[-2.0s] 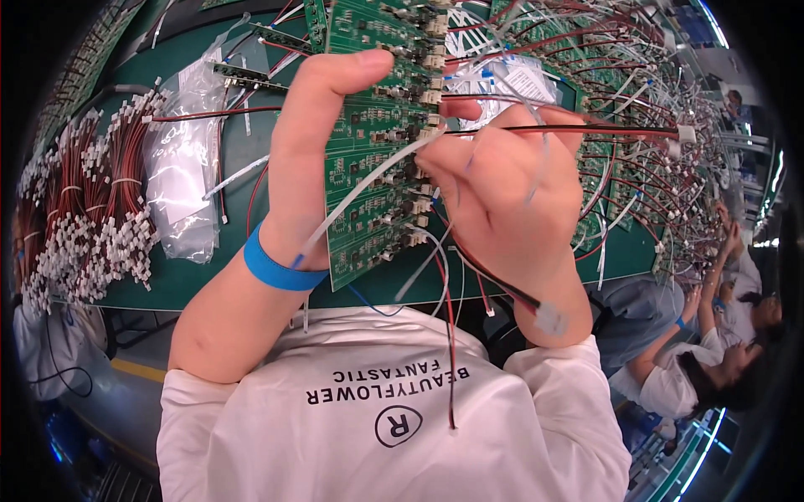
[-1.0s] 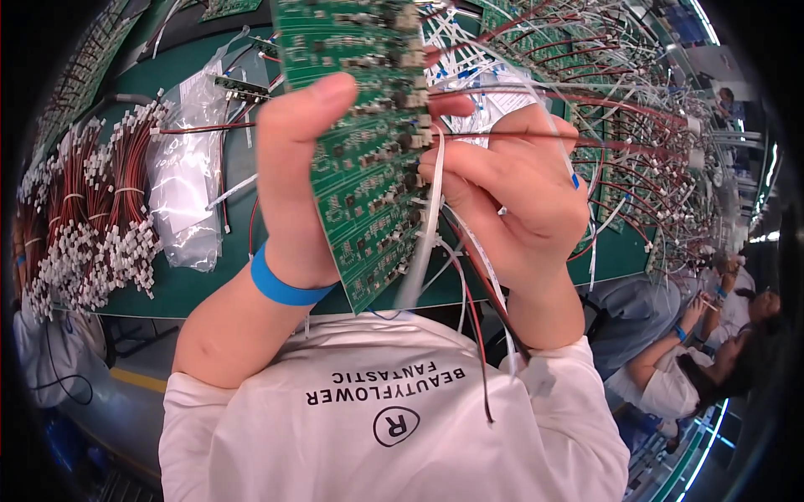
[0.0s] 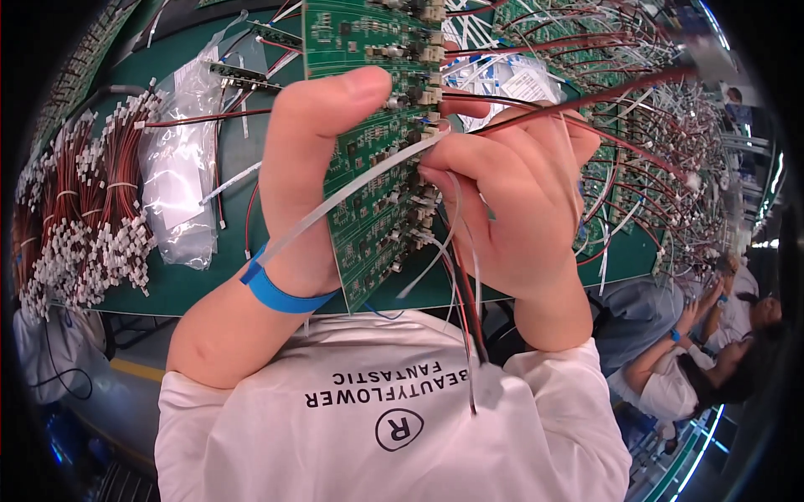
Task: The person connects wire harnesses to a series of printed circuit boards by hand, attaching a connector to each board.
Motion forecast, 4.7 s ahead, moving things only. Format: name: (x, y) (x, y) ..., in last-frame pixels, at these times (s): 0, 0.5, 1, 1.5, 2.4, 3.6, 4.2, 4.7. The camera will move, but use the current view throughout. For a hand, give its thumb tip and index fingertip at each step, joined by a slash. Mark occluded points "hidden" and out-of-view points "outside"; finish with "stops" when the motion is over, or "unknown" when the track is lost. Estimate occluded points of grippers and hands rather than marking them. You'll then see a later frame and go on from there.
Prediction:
green circuit board panel with wires: (377, 138) (369, 141) (329, 99) (388, 99) (368, 116) (376, 129) (379, 126) (386, 124)
white flat ribbon cable: (467, 245) (474, 257) (454, 282) (432, 309) (501, 276) (495, 270) (503, 276) (529, 263)
white flat ribbon cable: hidden hidden (622, 135) (638, 192) (578, 153) (552, 218) (519, 174) (519, 172)
left hand: (292, 75)/(416, 71) (270, 89)/(415, 69) (237, 12)/(444, 17) (298, 46)/(428, 71) (295, 34)/(442, 18) (327, 38)/(449, 52) (327, 30)/(452, 63) (327, 33)/(450, 60)
right hand: (438, 173)/(433, 159) (448, 162)/(440, 160) (580, 106)/(569, 95) (547, 117)/(544, 123) (486, 179)/(505, 165) (443, 162)/(442, 144) (446, 164)/(447, 145) (448, 162)/(450, 144)

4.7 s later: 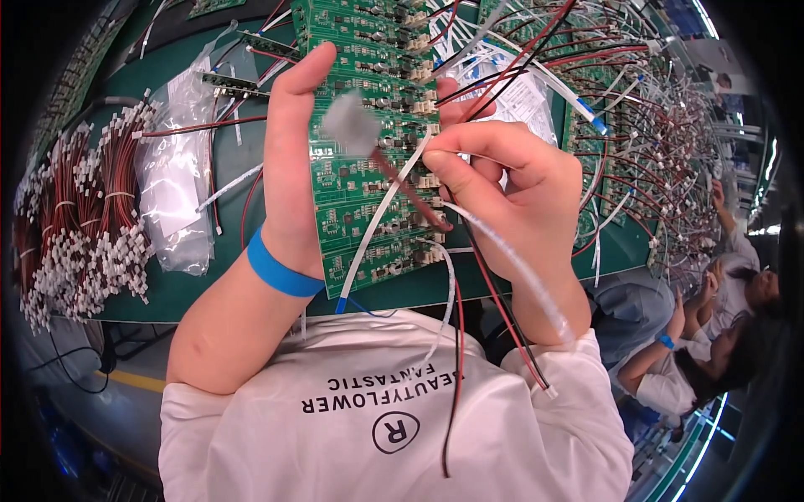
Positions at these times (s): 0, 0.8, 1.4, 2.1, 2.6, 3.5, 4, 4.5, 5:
green circuit board panel with wires: (373, 128) (373, 129) (374, 125) (397, 119) (391, 128) (388, 126) (380, 106) (361, 89) (368, 65)
white flat ribbon cable: (515, 257) (515, 258) (495, 265) (465, 275) (465, 274) (478, 264) (474, 270) hidden hidden
white flat ribbon cable: (502, 169) (519, 233) (482, 244) (465, 266) (469, 286) (481, 260) (455, 249) (444, 262) (430, 278)
left hand: (314, 43)/(434, 64) (323, 55)/(453, 73) (330, 54)/(438, 69) (336, 84)/(461, 89) (312, 85)/(452, 91) (320, 88)/(445, 87) (313, 76)/(448, 66) (293, 69)/(438, 61) (303, 106)/(423, 74)
right hand: (433, 162)/(435, 145) (427, 172)/(429, 159) (424, 171)/(422, 159) (470, 183)/(460, 135) (457, 181)/(456, 146) (452, 152)/(447, 146) (446, 151)/(446, 142) (532, 109)/(519, 106) (545, 96)/(528, 108)

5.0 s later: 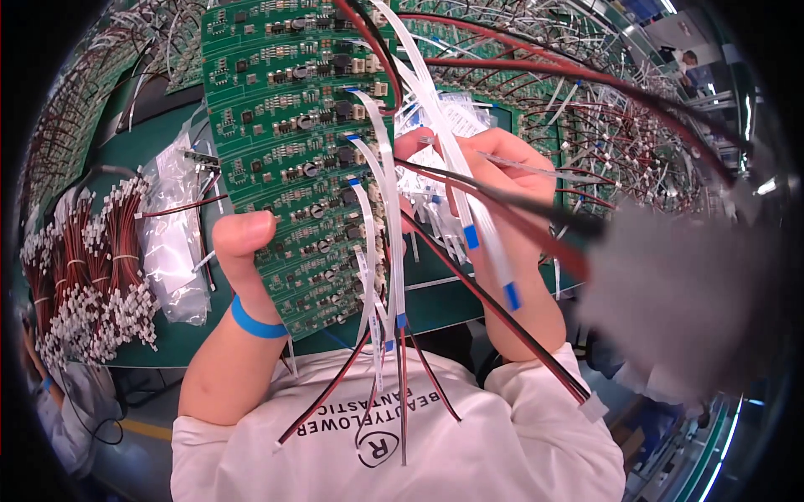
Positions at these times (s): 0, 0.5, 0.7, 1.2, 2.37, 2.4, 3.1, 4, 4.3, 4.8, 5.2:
green circuit board panel with wires: (301, 148) (296, 159) (309, 171) (311, 184) (326, 182) (328, 181) (319, 181) (348, 185) (338, 182) (342, 192) (332, 178)
white flat ribbon cable: hidden hidden hidden (392, 300) (397, 284) (400, 284) (398, 286) (416, 303) (406, 293) (405, 313) (410, 318)
white flat ribbon cable: (374, 314) (384, 301) (388, 296) (399, 281) (406, 283) (409, 283) (391, 270) (421, 291) (417, 287) (419, 301) (414, 302)
white flat ribbon cable: (534, 169) (515, 168) (523, 184) (470, 216) (435, 260) (433, 258) (430, 248) (430, 263) (431, 257) (436, 275) (432, 265)
left hand: (250, 199)/(358, 138) (229, 157)/(361, 120) (232, 138)/(376, 121) (244, 143)/(352, 125) (245, 147)/(377, 142) (246, 145)/(375, 141) (238, 149)/(361, 143) (305, 171)/(391, 166) (287, 171)/(379, 167) (290, 161)/(379, 161) (278, 164)/(365, 157)
right hand: (451, 139)/(442, 153) (415, 168)/(417, 147) (424, 160)/(426, 148) (391, 205)/(379, 195) (387, 215)/(376, 200) (387, 214)/(376, 200) (377, 210)/(372, 197) (407, 196)/(400, 167) (391, 189)/(389, 169) (395, 189)/(392, 176) (391, 191)/(386, 173)

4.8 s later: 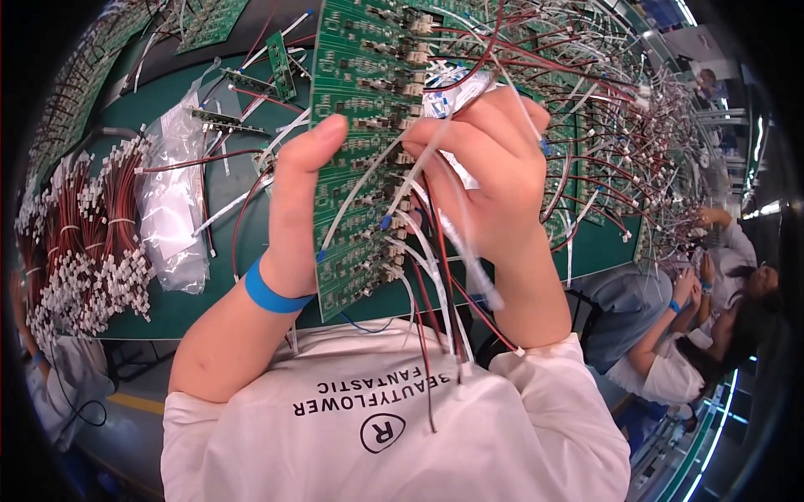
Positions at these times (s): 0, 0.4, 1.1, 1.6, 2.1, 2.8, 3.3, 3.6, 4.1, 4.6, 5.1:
green circuit board panel with wires: (367, 148) (358, 131) (331, 119) (346, 117) (349, 135) (362, 130) (361, 140) (363, 139) (373, 138) stops
white flat ribbon cable: (427, 282) (434, 288) hidden hidden hidden (439, 281) (434, 275) (436, 275) (443, 269) (433, 256) (439, 259)
white flat ribbon cable: (442, 270) (438, 270) hidden hidden hidden (441, 262) (439, 263) (443, 265) (447, 261) (437, 248) (448, 250)
white flat ribbon cable: (459, 245) (456, 233) (444, 248) (435, 258) (418, 261) (470, 228) (465, 229) (468, 235) (465, 235) (457, 222) (452, 233)
white flat ribbon cable: hidden hidden (508, 136) (573, 170) (551, 157) (479, 161) (477, 168) (487, 197) (467, 205) (468, 196) (479, 203)
left hand: (313, 110)/(409, 120) (299, 112)/(396, 112) (254, 120)/(386, 90) (276, 117)/(377, 105) (271, 90)/(377, 84) (307, 100)/(410, 119) (301, 93)/(408, 109) (297, 102)/(406, 115) (319, 111)/(410, 134) (312, 103)/(411, 121) (332, 119)/(412, 129)
right hand: (419, 153)/(420, 138) (416, 154)/(416, 132) (438, 100)/(433, 120) (443, 115)/(452, 115) (468, 126)/(470, 114) (419, 144)/(422, 125) (414, 148)/(415, 128) (415, 151)/(418, 132) (423, 155)/(413, 147) (421, 158)/(426, 137) (424, 155)/(424, 143)

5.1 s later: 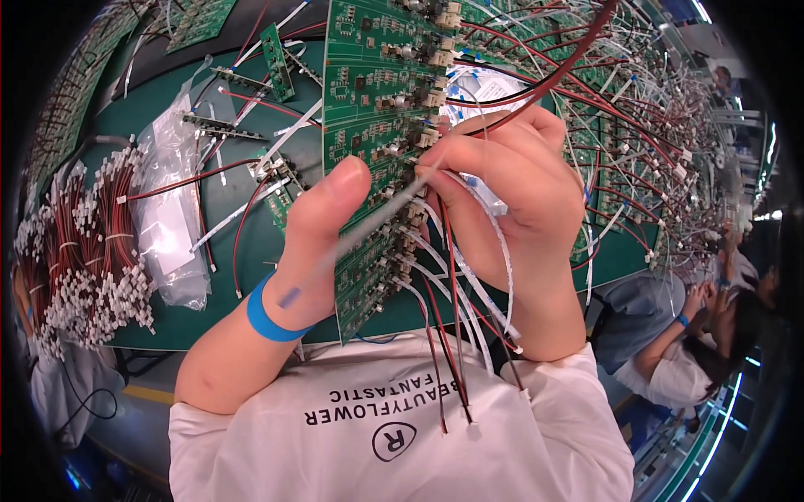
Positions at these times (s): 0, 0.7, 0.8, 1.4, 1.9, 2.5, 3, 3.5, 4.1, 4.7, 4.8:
green circuit board panel with wires: (379, 151) (370, 155) (360, 160) (356, 188) (369, 186) (352, 179) (333, 160) (318, 156) (332, 146) (335, 173) (349, 180)
white flat ribbon cable: (467, 270) (475, 262) (484, 266) (493, 258) (501, 251) (482, 275) hidden hidden hidden hidden hidden
white flat ribbon cable: (499, 232) (518, 219) (516, 218) (514, 202) (512, 189) (527, 228) (486, 178) hidden hidden hidden hidden
left hand: (327, 141)/(424, 141) (283, 121)/(413, 123) (265, 116)/(415, 118) (280, 101)/(410, 107) (289, 97)/(421, 126) (264, 115)/(411, 119) (305, 127)/(401, 108) (212, 127)/(420, 100) (239, 116)/(398, 95) (241, 89)/(410, 95) (253, 88)/(418, 100)
right hand: (438, 172)/(438, 161) (434, 168)/(430, 147) (437, 161)/(436, 135) (427, 185)/(418, 153) (424, 197)/(436, 188) (427, 199)/(422, 182) (440, 160)/(430, 136) (705, 480)/(660, 466) unknown

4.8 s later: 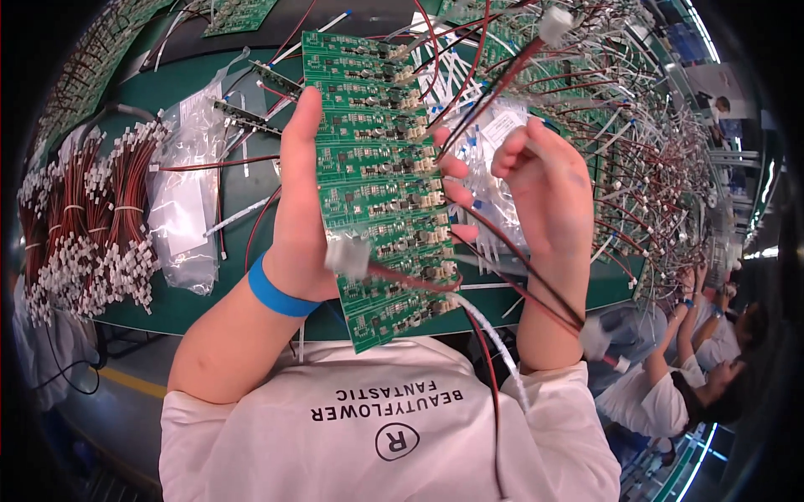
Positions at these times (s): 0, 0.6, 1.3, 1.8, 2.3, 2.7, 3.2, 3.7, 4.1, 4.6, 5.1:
green circuit board panel with wires: (379, 188) (389, 206) (342, 227) (402, 188) (400, 226) (401, 199) (420, 202) (411, 199) (399, 196) (394, 189) (383, 177)
left hand: (304, 90)/(447, 127) (303, 94)/(444, 125) (188, 344)/(313, 90) (308, 129)/(393, 85) (367, 106)/(484, 150) (329, 113)/(457, 126) (330, 127)/(450, 149) (316, 133)/(454, 141) (344, 136)/(449, 152) (326, 160)/(446, 148) (301, 129)/(448, 144)
right hand: (545, 122)/(517, 141) (501, 134)/(475, 145) (590, 225)/(505, 128) (552, 144)/(524, 107) (542, 122)/(567, 104) (421, 260)/(424, 228) (411, 249)/(417, 238) (407, 253)/(419, 237) (409, 254)/(418, 252) (416, 258)/(420, 240) (497, 186)/(497, 187)

